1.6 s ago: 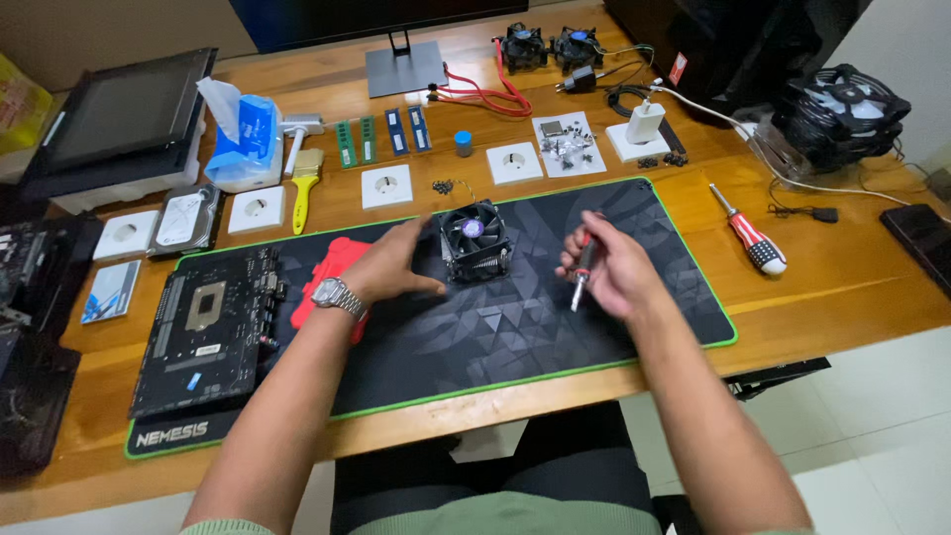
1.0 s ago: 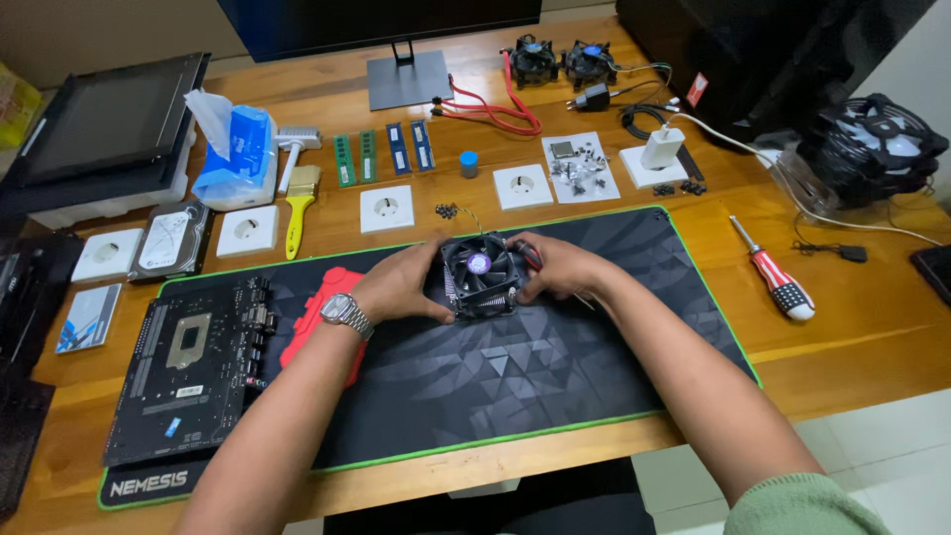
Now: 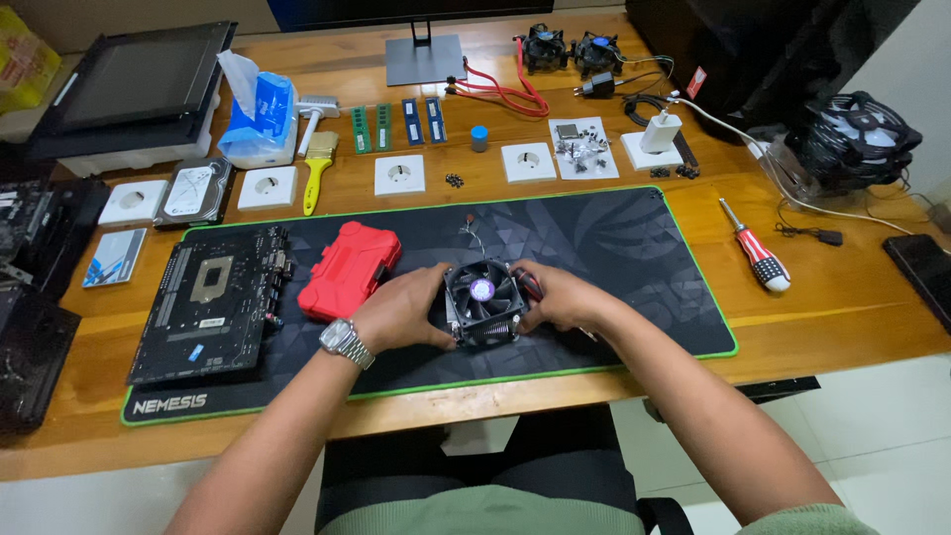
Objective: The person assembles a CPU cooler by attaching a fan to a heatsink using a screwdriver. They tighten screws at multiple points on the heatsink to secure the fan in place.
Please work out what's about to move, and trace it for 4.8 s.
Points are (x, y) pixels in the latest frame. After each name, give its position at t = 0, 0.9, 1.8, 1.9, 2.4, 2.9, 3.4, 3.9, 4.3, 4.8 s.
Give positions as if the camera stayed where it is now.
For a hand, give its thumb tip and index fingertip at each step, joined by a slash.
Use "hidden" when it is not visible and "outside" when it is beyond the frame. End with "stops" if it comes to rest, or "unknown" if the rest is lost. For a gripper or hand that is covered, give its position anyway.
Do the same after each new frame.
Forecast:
red and black ratchet screwdriver: (530, 287) (543, 262) (524, 274) (520, 278) (533, 280) (525, 276) (525, 250) (483, 309) (477, 319) (477, 337)
left hand: (455, 349)/(454, 269) (482, 342)/(462, 264) (482, 341)/(461, 264) (482, 340)/(460, 265) (471, 334)/(443, 254) (522, 319)/(524, 301) (502, 290)/(503, 260) (451, 268)/(443, 245) (457, 317)/(448, 274) (452, 335)/(437, 286)
right hand: (516, 329)/(504, 277) (541, 254)/(524, 269) (535, 268)/(500, 254) (525, 280)/(501, 262) (506, 297)/(528, 279) (511, 289)/(525, 265) (533, 231)/(548, 215) (486, 330)/(489, 303) (482, 345)/(488, 322) (481, 362)/(487, 342)

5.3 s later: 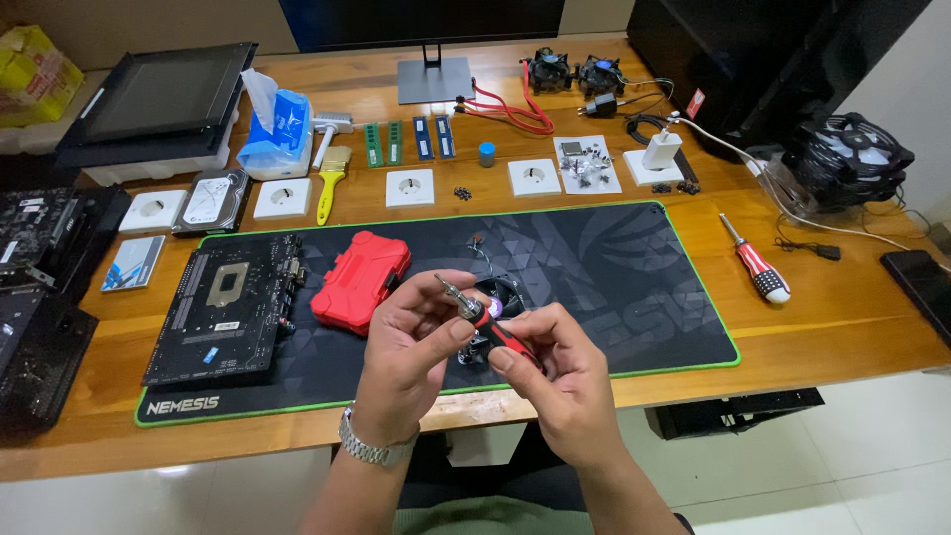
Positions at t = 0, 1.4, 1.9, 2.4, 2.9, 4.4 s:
red and black ratchet screwdriver: (495, 330) (497, 328) (487, 334) (488, 331) (491, 335) (538, 297)
left hand: (471, 324)/(469, 282) (471, 320)/(465, 281) (453, 305)/(456, 303) (457, 301)/(455, 305) (462, 303)/(457, 303) (495, 302)/(502, 297)
right hand: (499, 356)/(504, 334) (496, 349)/(504, 338) (496, 351)/(489, 348) (491, 352)/(494, 337) (508, 335)/(489, 360) (558, 294)/(559, 292)

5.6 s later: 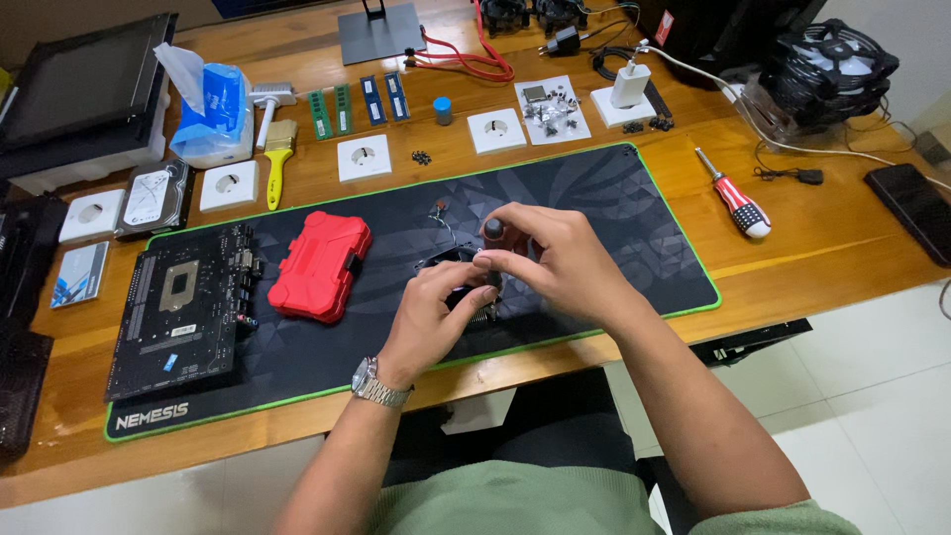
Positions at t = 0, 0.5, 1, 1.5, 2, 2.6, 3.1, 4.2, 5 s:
red and black ratchet screwdriver: (492, 242) (494, 244) (493, 263) (490, 273) (489, 283) (491, 267) (458, 212) (401, 209) (399, 207)
left hand: (491, 286)/(494, 268) (493, 289)/(496, 274) (494, 293)/(496, 277) (506, 292)/(508, 278) (484, 292)/(497, 287) (492, 285)/(506, 275) (452, 244)/(464, 232) (393, 237)/(402, 228) (391, 235)/(404, 223)
right hand: (484, 255)/(484, 232) (484, 258)/(483, 235) (505, 254)/(486, 239) (483, 258)/(505, 248) (488, 267)/(498, 259) (498, 269)/(508, 261) (448, 208)/(465, 190) (397, 208)/(400, 193) (400, 200)/(401, 185)

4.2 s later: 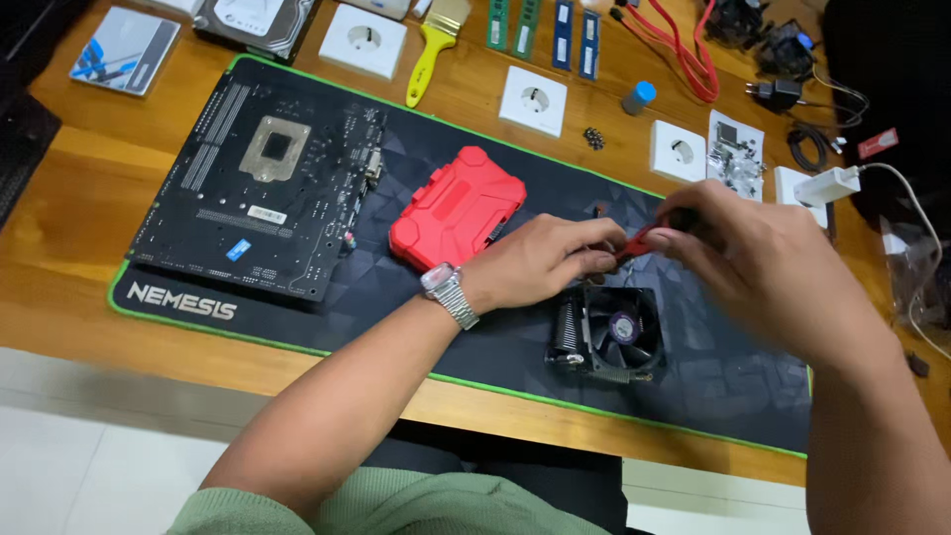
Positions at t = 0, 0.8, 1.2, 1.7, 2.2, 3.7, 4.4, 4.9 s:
red and black ratchet screwdriver: (648, 241) (648, 237) (660, 223) (663, 218) (657, 220) (654, 230) (655, 239) (644, 244)
left hand: (613, 263)/(621, 254) (615, 261)/(625, 249) (619, 257)/(630, 243) (627, 263)/(630, 252) (619, 265)/(621, 256) (609, 265)/(619, 265) (619, 279)/(635, 275) (588, 267)/(584, 277)
right hand: (657, 245)/(663, 223) (669, 239)/(673, 218) (677, 231)/(677, 197) (696, 224)/(673, 193) (693, 225)/(676, 196) (691, 233)/(681, 201) (667, 233)/(722, 242) (651, 247)/(699, 251)

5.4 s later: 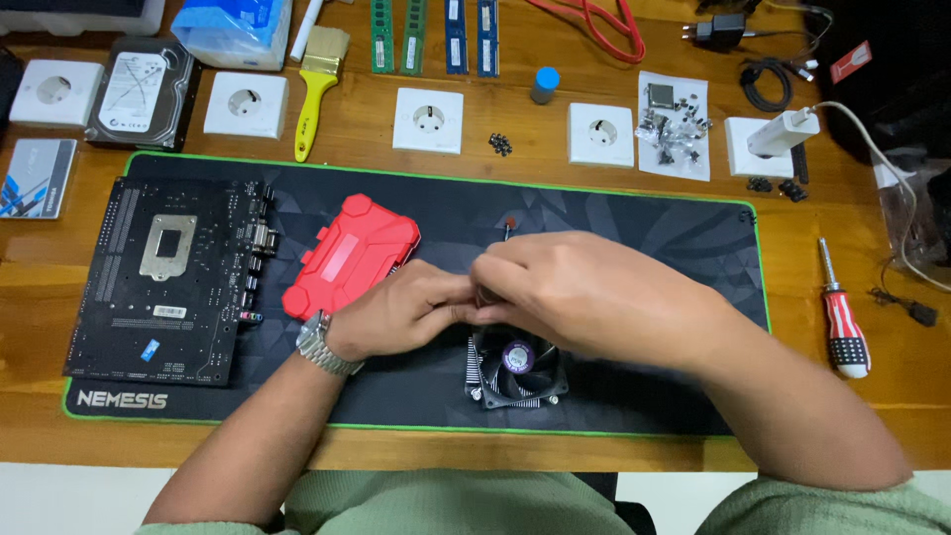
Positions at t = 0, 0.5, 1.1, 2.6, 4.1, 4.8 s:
red and black ratchet screwdriver: (484, 293) (507, 275) (486, 380) (476, 397) hidden (504, 373)
left hand: (478, 314)/(469, 318) (486, 310)/(488, 313) (471, 409)/(470, 405) (475, 409)/(481, 400) (480, 415)/(492, 421) (478, 395)/(490, 366)
right hand: (474, 320)/(518, 300) (495, 303)/(518, 275) (480, 425)/(492, 390) (492, 437)/(488, 417) (451, 426)/(523, 406) (499, 423)/(513, 382)

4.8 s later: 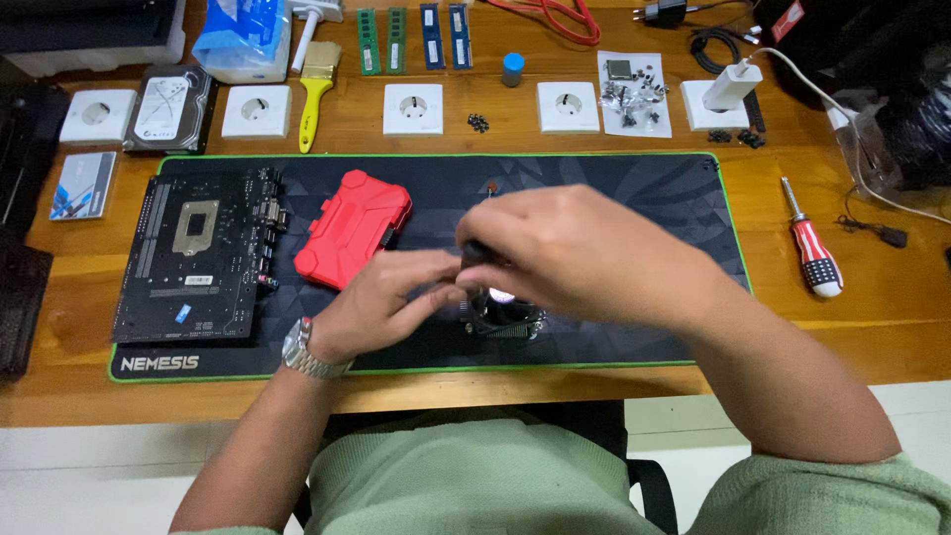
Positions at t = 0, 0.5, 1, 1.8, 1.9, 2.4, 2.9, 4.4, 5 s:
red and black ratchet screwdriver: (474, 260) (552, 198) (552, 206) (547, 214) (547, 216) (549, 226) (549, 225) (560, 290) (561, 292)
left hand: (459, 295)/(469, 274) (540, 230)/(539, 240) (541, 236)/(543, 239) (546, 255)/(558, 244) (548, 251)/(560, 241) (545, 249)/(551, 246) (546, 250)/(545, 246) (550, 321)/(545, 317) (551, 315)/(559, 314)
right hand: (466, 281)/(474, 246) (549, 208)/(567, 188) (553, 208)/(559, 198) (552, 216)/(561, 207) (547, 212)/(561, 202) (559, 225)/(574, 216) (556, 241)/(563, 225) (566, 309)/(563, 295) (568, 308)/(568, 300)

